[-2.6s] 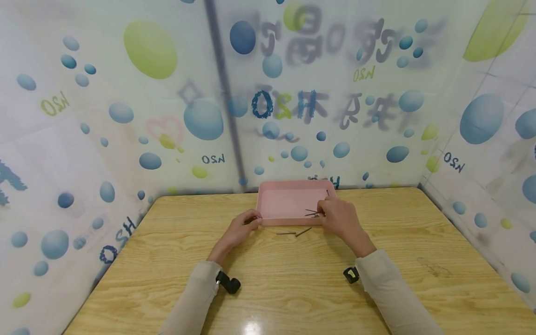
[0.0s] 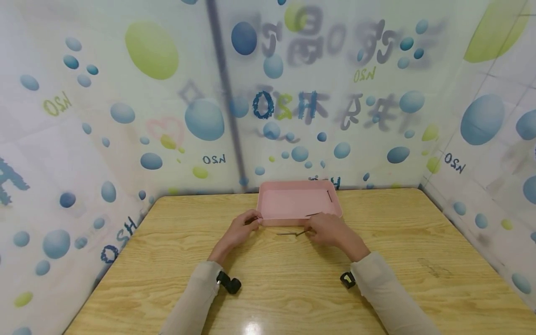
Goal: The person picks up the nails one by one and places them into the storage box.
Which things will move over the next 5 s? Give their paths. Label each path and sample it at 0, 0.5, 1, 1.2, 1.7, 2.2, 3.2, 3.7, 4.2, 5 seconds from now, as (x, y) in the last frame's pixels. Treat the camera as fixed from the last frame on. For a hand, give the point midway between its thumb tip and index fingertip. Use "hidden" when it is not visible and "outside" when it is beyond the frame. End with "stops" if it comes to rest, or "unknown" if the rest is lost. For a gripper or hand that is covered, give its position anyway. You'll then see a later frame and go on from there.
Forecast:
thin dark metal nail: (303, 233) (306, 236) (309, 238) (309, 238) (310, 240) (309, 240) (307, 234) (308, 226) (307, 220) (314, 214)
right hand: (301, 235) (308, 236) (313, 236) (314, 236) (316, 236) (312, 238) (312, 235) (313, 229) (311, 223) (316, 219)

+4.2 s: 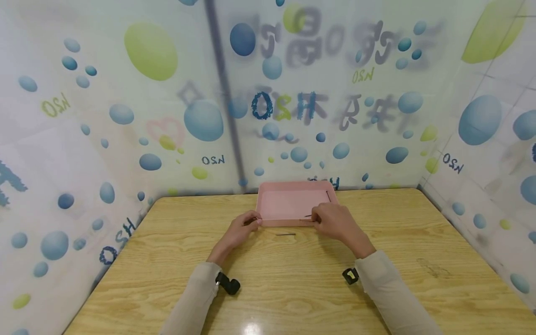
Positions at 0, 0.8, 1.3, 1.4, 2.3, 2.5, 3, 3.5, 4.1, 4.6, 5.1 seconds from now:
thin dark metal nail: (307, 221) (313, 214) (316, 213) (316, 213) hidden hidden hidden hidden hidden hidden hidden
thin dark metal nail: (286, 234) (286, 234) (286, 234) (286, 234) (286, 234) (286, 234) (286, 234) (284, 235) (290, 238) (296, 242) (298, 243)
right hand: (310, 223) (315, 219) (320, 215) (320, 215) (313, 216) (307, 219) (297, 237) (290, 241) (296, 242) (299, 242) (302, 243)

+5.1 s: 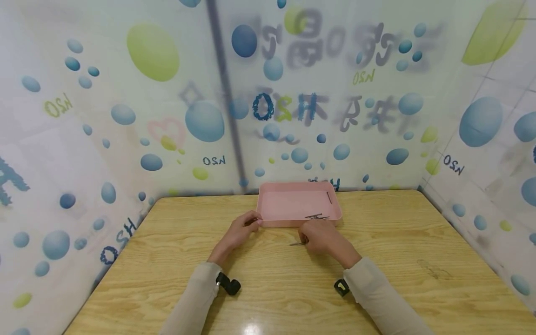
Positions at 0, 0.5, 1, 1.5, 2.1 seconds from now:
thin dark metal nail: (298, 244) (300, 240) (302, 232) (307, 217) (313, 212)
right hand: (303, 244) (303, 240) (306, 233) (310, 222) (315, 216)

